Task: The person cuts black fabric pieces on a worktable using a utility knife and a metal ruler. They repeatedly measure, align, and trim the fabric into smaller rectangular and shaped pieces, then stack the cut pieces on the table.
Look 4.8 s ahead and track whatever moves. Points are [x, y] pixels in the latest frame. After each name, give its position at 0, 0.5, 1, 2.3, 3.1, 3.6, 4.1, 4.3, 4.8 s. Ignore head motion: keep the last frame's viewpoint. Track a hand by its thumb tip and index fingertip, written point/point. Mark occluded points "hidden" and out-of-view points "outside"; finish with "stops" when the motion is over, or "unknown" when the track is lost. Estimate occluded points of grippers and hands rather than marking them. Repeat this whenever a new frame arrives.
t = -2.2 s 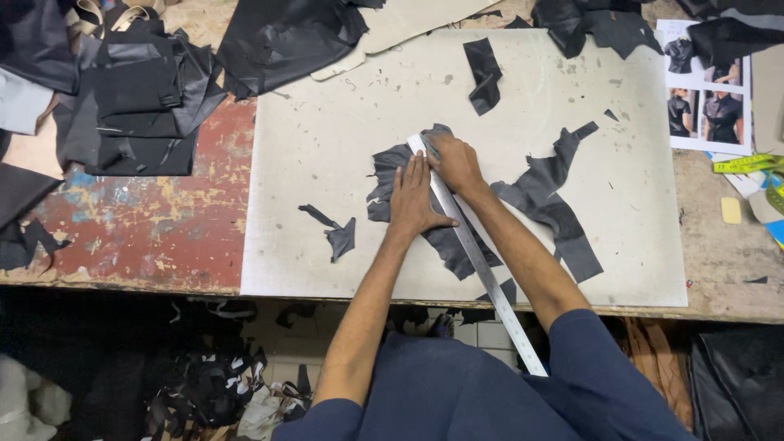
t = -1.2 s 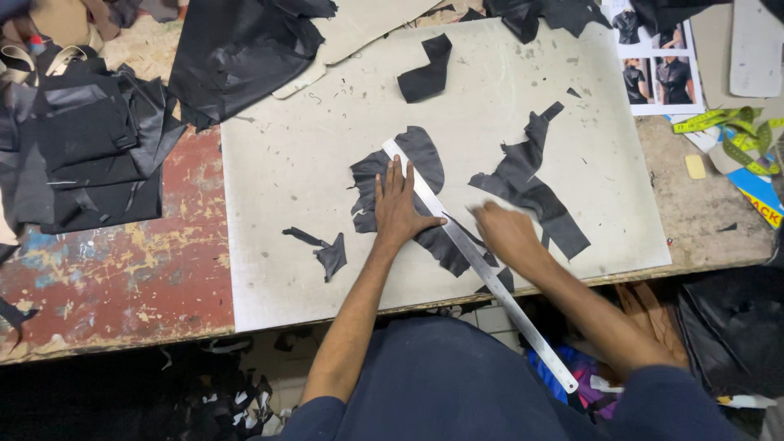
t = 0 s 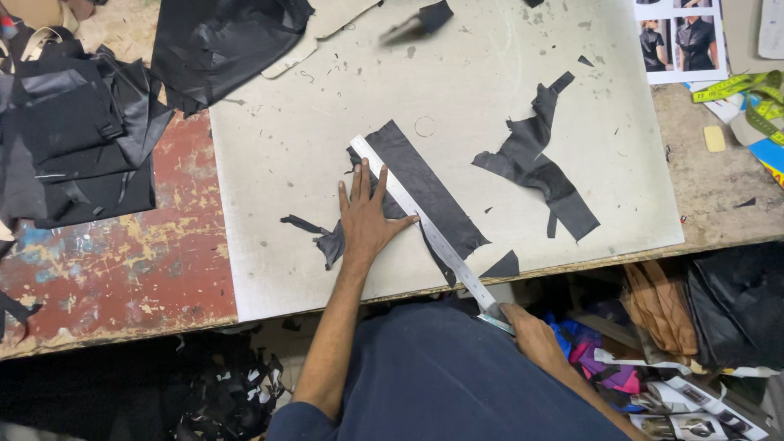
long metal ruler: [442, 244] [439, 246] [436, 267] stops
teal utility knife: [495, 322] [501, 325] [386, 155] [487, 241] [545, 171] [421, 129] [444, 209] [509, 178] [568, 220]
black fabric piece with a ragged edge: [423, 196] [422, 192] [422, 192] [422, 192] [422, 192] [422, 192] [421, 186] [475, 175] [538, 193]
jagged black fabric offcut: hidden hidden hidden [364, 180] [364, 180] [364, 180] [378, 191] [394, 202] [441, 256]
left hand: [421, 222]/[383, 167] [420, 226]/[381, 168] [424, 227]/[379, 168] [423, 225]/[403, 186] [438, 218]/[403, 164] [406, 175]/[351, 124] [384, 165]/[365, 128] [377, 168]/[374, 140] [458, 231]/[467, 206]
right hand: [506, 331]/[501, 308] [506, 329]/[503, 307] [379, 159]/[373, 135] [495, 253]/[487, 238] [506, 185]/[492, 182] [410, 147]/[392, 143] [440, 209]/[451, 200] [500, 188]/[514, 174] [539, 188]/[538, 194]

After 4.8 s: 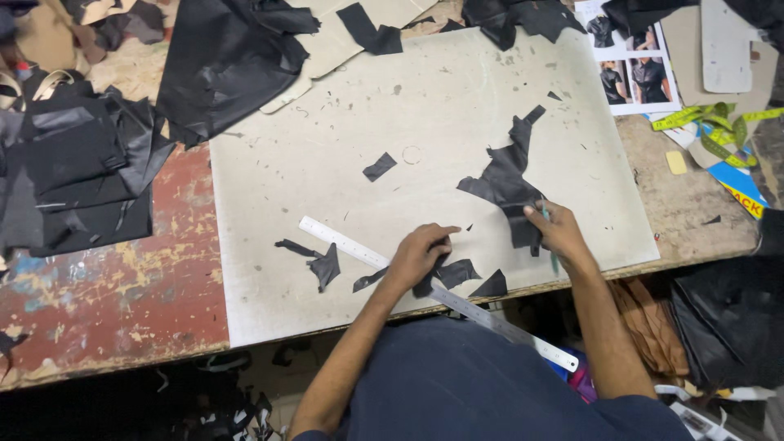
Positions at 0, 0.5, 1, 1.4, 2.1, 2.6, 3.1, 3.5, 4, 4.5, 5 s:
long metal ruler: [435, 292] [435, 292] [435, 292] [435, 292] [537, 317] [548, 243] [549, 248] [533, 247] [534, 252] [523, 240] [519, 234]
teal utility knife: [550, 239] [415, 115] [404, 277] [534, 268] [650, 363] [660, 325] [671, 301] [642, 292] [647, 303] [636, 291] [631, 283]
black fabric piece with a ragged edge: [521, 214] [383, 94] [378, 72] stops
branching black fabric piece: [508, 175] [508, 175] [508, 175] [508, 175] [489, 185] [451, 182] [450, 185] [445, 184] [450, 189] [446, 180] [436, 188]
jagged black fabric offcut: [429, 267] [418, 265] [320, 283] [499, 318] [621, 348] [627, 312] [626, 291] [606, 282] [606, 286] [600, 274] [601, 271]
left hand: [446, 251]/[454, 227] [426, 244]/[424, 238] [335, 284]/[330, 276] [481, 312]/[493, 285] [425, 159]/[421, 156] [447, 200]/[413, 163] [437, 218]/[426, 177] [432, 170]/[424, 149] [421, 173]/[428, 156] [425, 154]/[424, 147] [472, 199]/[430, 169]
right hand: [521, 209]/[520, 215] [387, 135]/[392, 105] [397, 281]/[395, 271] [518, 271]/[528, 267] [632, 370]/[634, 359] [633, 326]/[630, 322] [645, 307]/[651, 305] [623, 299]/[631, 301] [627, 307]/[639, 311] [615, 297]/[625, 302] [612, 289]/[622, 296]

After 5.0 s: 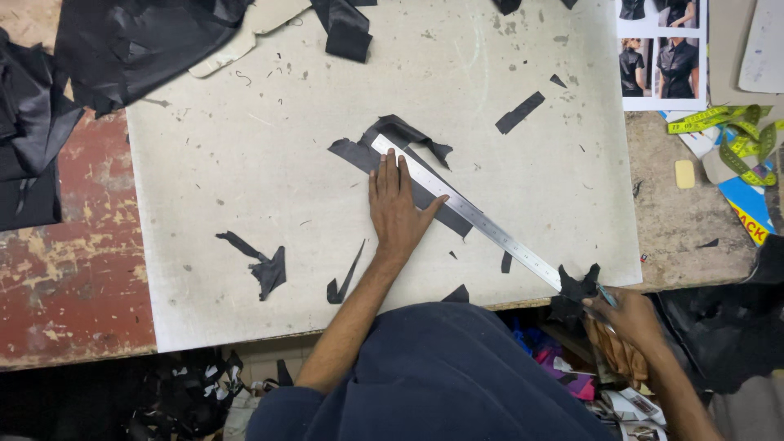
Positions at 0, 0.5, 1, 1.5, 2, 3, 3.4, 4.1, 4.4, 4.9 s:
long metal ruler: [496, 235] [493, 224] [493, 224] [493, 224] [493, 224] [493, 224] [493, 224] [510, 206] [517, 214] [502, 205]
teal utility knife: [608, 296] [644, 282] [490, 193] [404, 147] [471, 204] [384, 128] [428, 90] [538, 231] [545, 248] [557, 239]
branching black fabric piece: [404, 181] [404, 181] [404, 181] [404, 181] [404, 181] [404, 181] [404, 181] [426, 184] [424, 178] [332, 1]
curled black fabric offcut: hidden hidden hidden hidden [406, 119] [406, 124] [405, 125] [570, 179] stops
left hand: [446, 198]/[400, 159] [452, 201]/[394, 155] [450, 195]/[390, 148] [457, 199]/[392, 149] [458, 208]/[390, 151] [470, 214]/[403, 165] [470, 216]/[403, 165] [403, 133]/[369, 119] [386, 131]/[370, 131] [319, 124]/[285, 104]
right hand: [587, 300]/[596, 307] [628, 284]/[629, 287] [485, 201]/[477, 177] [388, 147]/[378, 129] [466, 203]/[457, 187] [386, 147]/[367, 150] [412, 113]/[395, 115] [533, 235]/[536, 211] [537, 247]/[549, 230] [542, 243]/[544, 239]

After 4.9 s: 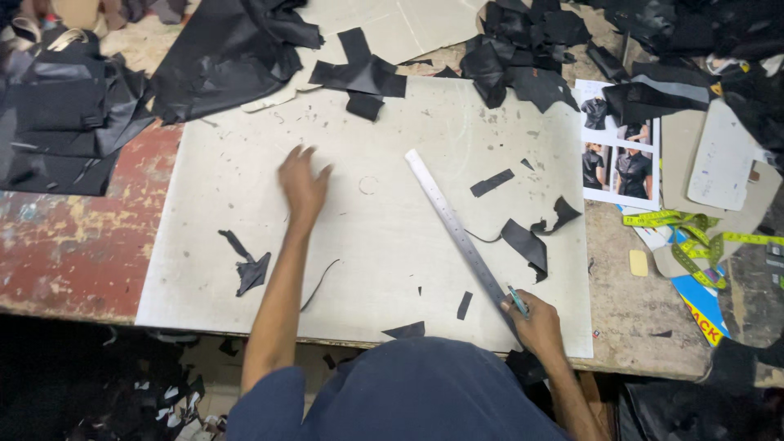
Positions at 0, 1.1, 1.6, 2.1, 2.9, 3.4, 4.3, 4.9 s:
long metal ruler: [475, 263] [591, 234] stops
teal utility knife: [518, 301] [506, 371] [586, 285] stops
long black fabric piece with a hole: hidden hidden hidden [500, 67] [464, 115] [468, 200] [364, 252] [400, 176]
jagged black fabric offcut: [524, 365] [636, 318] stops
triangular black fabric scrap: [408, 331] [408, 331] [430, 345] hidden hidden hidden hidden hidden
curled black fabric offcut: [529, 240] [489, 390] hidden hidden hidden hidden hidden hidden
left hand: [328, 163]/[305, 142] [471, 358]/[477, 349] [507, 398]/[516, 374] [511, 337]/[524, 328] [454, 247]/[436, 199] [450, 291]/[468, 276] [323, 309]/[301, 313] [292, 182]/[277, 167]
right hand: [505, 303]/[508, 301] [500, 365]/[494, 349] [508, 258]/[537, 220] [440, 250]/[423, 228] [426, 205]/[424, 198] [464, 312]/[461, 297] [431, 195]/[424, 183] [544, 197]/[522, 188]

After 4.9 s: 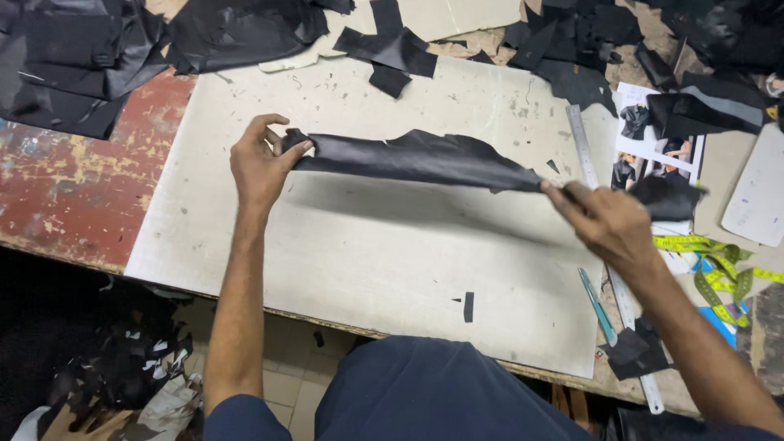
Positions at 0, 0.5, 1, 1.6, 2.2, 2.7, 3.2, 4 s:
long metal ruler: [610, 255] [610, 255] [610, 255] [606, 243] [691, 261] [507, 275] [489, 274] [491, 270]
long black fabric piece with a hole: [416, 159] [416, 227] [410, 221] [424, 233] stops
jagged black fabric offcut: [637, 350] [637, 350] [637, 350] [640, 355] [776, 357] [622, 356] [609, 357] [644, 377]
left hand: [302, 151]/[288, 133] [333, 200]/[304, 188] [328, 185]/[313, 183] [493, 361]/[507, 300] [378, 212]/[376, 184] [405, 236]/[384, 215] [435, 230]/[392, 200] [448, 246]/[389, 202]
right hand: [567, 203]/[545, 190] [504, 343]/[508, 293] [483, 328]/[501, 284] [634, 381]/[668, 371] outside [617, 361]/[618, 366] [600, 354]/[601, 355] [597, 299]/[606, 284]

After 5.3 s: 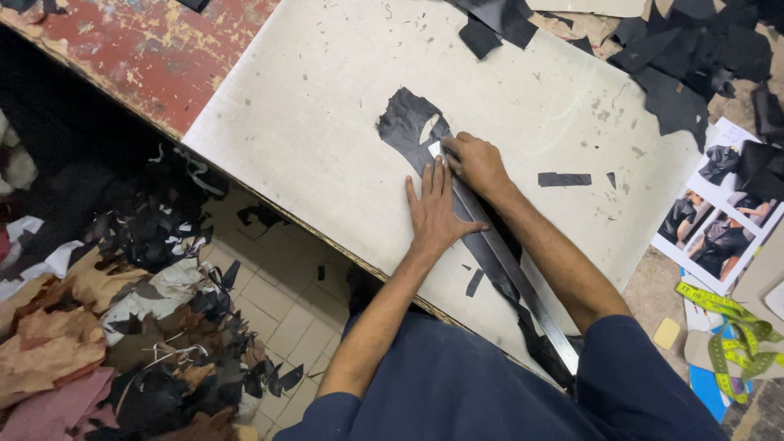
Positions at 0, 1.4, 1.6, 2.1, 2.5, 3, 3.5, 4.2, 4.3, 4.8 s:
long metal ruler: [508, 263] [508, 263] [508, 263] [508, 263] [508, 263] [533, 267] [568, 268] [569, 255] stops
teal utility knife: [448, 151] [441, 135] [442, 132] [510, 105] [501, 269] [481, 251] [543, 225] [549, 344] [552, 347] [572, 363]
long black fabric piece with a hole: [459, 202] [459, 202] [459, 202] [459, 202] [459, 202] [459, 202] [453, 189] [487, 10] stops
narrow black offcut with a wide end: hidden hidden hidden hidden hidden [533, 318] [533, 318] [520, 311] [515, 312] [523, 331]
left hand: [489, 231]/[443, 165] [471, 219]/[442, 169] [464, 222]/[442, 178] [458, 222]/[445, 170] [471, 211]/[449, 164] [450, 179]/[430, 148] [438, 156]/[432, 152] [434, 231]/[448, 181] [440, 313]/[468, 286] [557, 324]/[556, 321]
right hand: [445, 155]/[442, 140] [437, 152]/[418, 141] [426, 154]/[415, 151] [489, 122]/[480, 118] [521, 264]/[502, 253] [494, 250]/[476, 245] [522, 220]/[520, 214] [532, 331]/[553, 329] [531, 341]/[557, 336] [544, 355]/[564, 334]

